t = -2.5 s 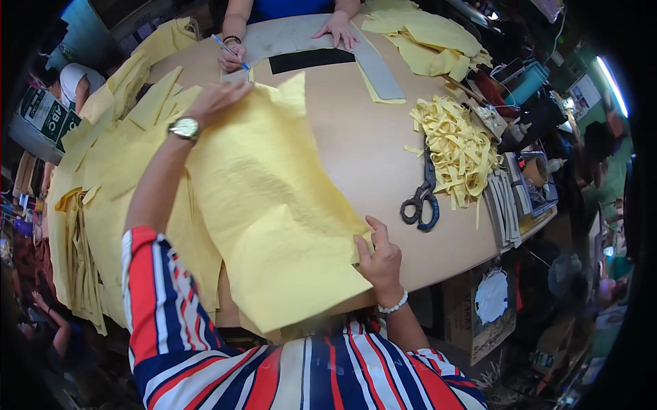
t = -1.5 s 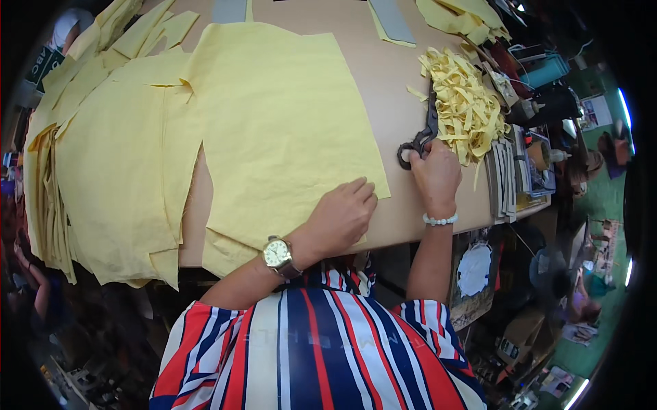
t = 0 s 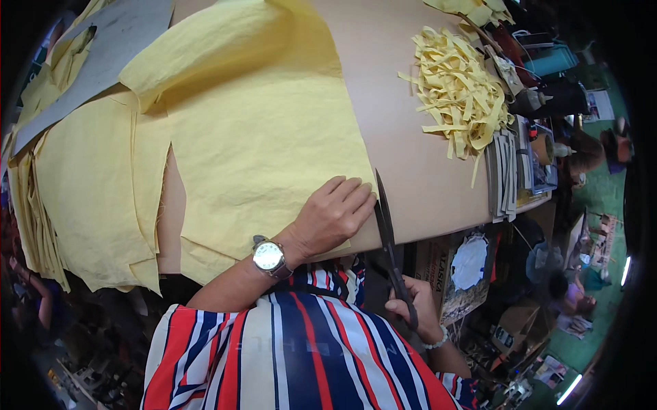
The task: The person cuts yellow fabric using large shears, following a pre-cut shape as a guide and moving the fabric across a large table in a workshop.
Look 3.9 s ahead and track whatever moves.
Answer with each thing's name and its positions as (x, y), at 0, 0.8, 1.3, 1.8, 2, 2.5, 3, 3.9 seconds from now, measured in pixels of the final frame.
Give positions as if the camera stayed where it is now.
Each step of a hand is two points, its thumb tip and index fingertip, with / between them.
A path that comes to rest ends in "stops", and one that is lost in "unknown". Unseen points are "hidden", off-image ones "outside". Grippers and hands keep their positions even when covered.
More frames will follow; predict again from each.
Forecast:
large black shears: (391, 251) (389, 250) (422, 175) (425, 125) stops
yellow fabric panel: (269, 138) (271, 170) (269, 149) (270, 133) (265, 132) (255, 132) (230, 154) (251, 148)
left hand: (360, 212)/(372, 196) (316, 190)/(329, 156) (210, 44)/(209, 41) (162, 47)/(153, 45) (170, 66)/(165, 77) (139, 31)/(118, 7) (143, 76)/(117, 53) (229, 27)/(216, 31)
right hand: (380, 304)/(394, 303) (382, 305)/(392, 300) (416, 218)/(435, 220) (350, 158)/(358, 135) (309, 177)/(314, 146) (302, 193)/(313, 155) (262, 234)/(278, 188) (273, 225)/(291, 180)

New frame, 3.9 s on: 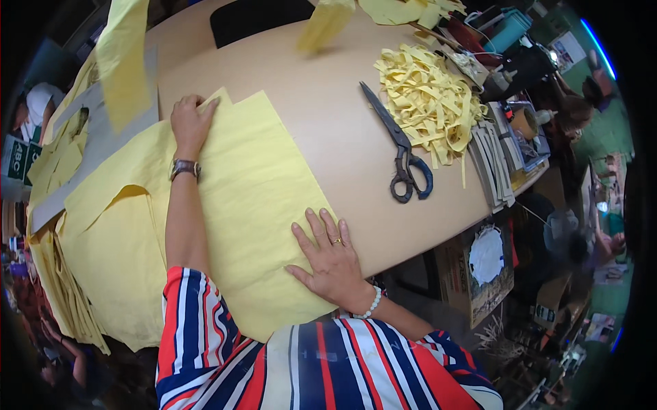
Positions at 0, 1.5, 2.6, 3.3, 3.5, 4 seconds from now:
large black shears: (402, 147) (425, 153) (384, 286) (384, 285) (384, 286) (376, 271)
yellow fabric panel: (257, 205) (257, 215) (257, 212) (259, 216) stops
left hand: (210, 98)/(200, 104) (340, 260)/(344, 248) (353, 261)/(359, 244) stops
right hand: (291, 268)/(297, 226) (418, 194)/(423, 191) (383, 330)/(398, 320) (387, 329)/(402, 327) (389, 331)/(404, 329) (384, 317)/(395, 313)

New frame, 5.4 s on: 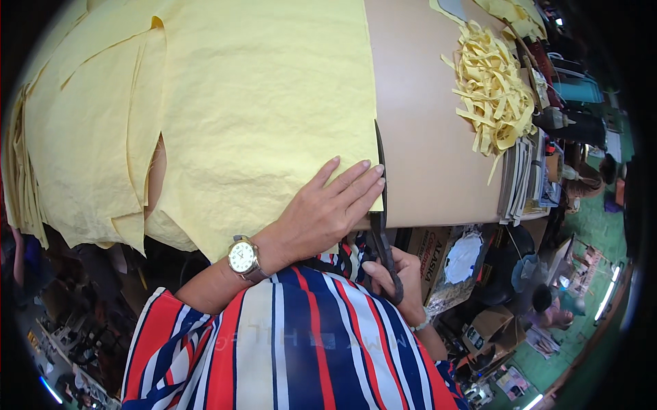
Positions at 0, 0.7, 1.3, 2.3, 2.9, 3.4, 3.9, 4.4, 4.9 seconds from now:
large black shears: (382, 217) (384, 203) (382, 197) (381, 195) (376, 191) (371, 190) (370, 190) (368, 190) (365, 179)
yellow fabric panel: (269, 108) (266, 113) (266, 114) (261, 120) (262, 108) (263, 104) (267, 102) (266, 103) (262, 107)
left hand: (356, 209)/(379, 183) (346, 216)/(373, 191) (342, 220)/(371, 196) (341, 230)/(363, 210) (327, 229)/(360, 214) (332, 229)/(359, 215) (325, 229)/(356, 217) (320, 233)/(350, 222) (315, 237)/(344, 224)
right hand: (362, 266)/(373, 271) (370, 249)/(374, 256) (372, 243)/(376, 252) (371, 237)/(372, 247) (368, 230)/(370, 245) (369, 234)/(362, 243) (366, 237)/(363, 250) (357, 235)/(352, 245) (353, 221)/(345, 235)

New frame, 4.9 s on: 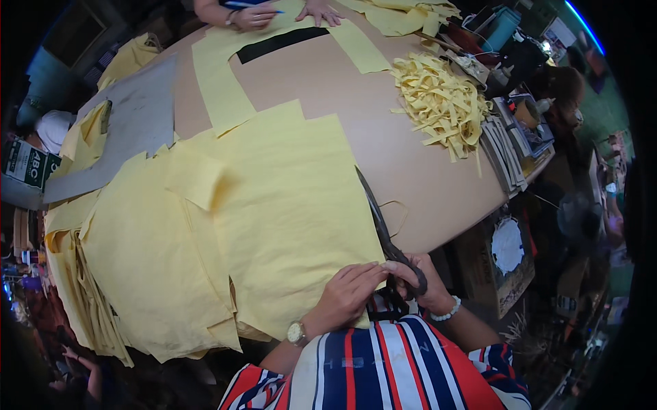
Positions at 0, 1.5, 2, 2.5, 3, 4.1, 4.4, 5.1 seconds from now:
large black shears: (383, 234) (373, 212) (371, 206) (368, 196) (366, 193) (388, 200) (386, 195) (388, 190)
yellow fabric panel: (293, 217) (294, 212) (295, 213) (294, 211) (291, 212) (310, 206) stops
left hand: (369, 290)/(384, 271) (365, 293)/(383, 279) (364, 296)/(380, 279) (363, 290)/(377, 280) (365, 290)/(377, 278) (336, 127)/(350, 116) (340, 129)/(352, 116) (344, 136)/(356, 120)
right hand: (388, 265)/(389, 278) (374, 240)/(383, 256) (373, 232)/(381, 247) (370, 219)/(380, 235) (368, 217)/(378, 232) (383, 264)/(397, 260) (379, 261)/(394, 256) (376, 257)/(392, 248)

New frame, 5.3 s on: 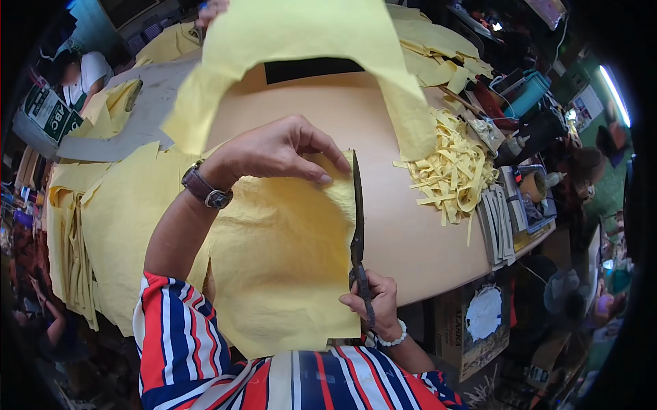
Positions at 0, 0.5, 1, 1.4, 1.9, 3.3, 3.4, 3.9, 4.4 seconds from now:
large black shears: (358, 246) (362, 243) (421, 197) (397, 169) (397, 184) stops
yellow fabric panel: (282, 244) (285, 246) (282, 254) (265, 258) (271, 260) (298, 260) (298, 259) (302, 248) (308, 252)
thin yellow fabric strip: (372, 256) (372, 256) (372, 256) (372, 256) (412, 186) hidden hidden hidden hidden
left hand: (329, 185)/(346, 171) (330, 191)/(346, 177) (261, 168)/(277, 168) (319, 230)/(313, 202) (334, 247)/(331, 207) (235, 131)/(243, 114) (235, 118)/(243, 104) (235, 94)/(234, 87) (238, 176)/(235, 151)
right hand: (337, 299)/(355, 298) (335, 293)/(355, 295) (406, 223)/(421, 229) (384, 198)/(387, 188) (455, 147)/(451, 143) (309, 201)/(327, 179) (310, 200)/(326, 179) (323, 191)/(334, 188) (369, 159)/(375, 160)

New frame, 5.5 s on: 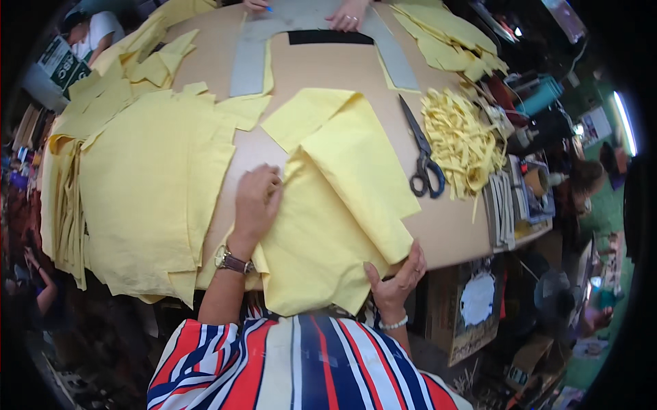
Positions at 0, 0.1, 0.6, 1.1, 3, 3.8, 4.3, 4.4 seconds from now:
yellow fabric panel: (334, 210) (327, 206) (308, 204) (368, 216) hidden hidden hidden hidden
yellow fabric panel: (144, 190) (144, 190) (144, 190) (144, 190) (139, 195) (289, 207) (327, 222) (328, 220)
left hand: (277, 187)/(274, 183) (280, 197)/(279, 189) (260, 208)/(271, 183) (310, 233)/(291, 208) (187, 129)/(184, 130) (336, 221)/(326, 197) (308, 140)/(307, 113) (305, 128)/(312, 112)
right hand: (367, 262)/(413, 238) (367, 250)/(407, 226) (392, 212)/(421, 183) (488, 132)/(526, 105) (323, 232)/(326, 224) (379, 234)/(393, 207) (403, 262)/(421, 239) (404, 261)/(421, 238)

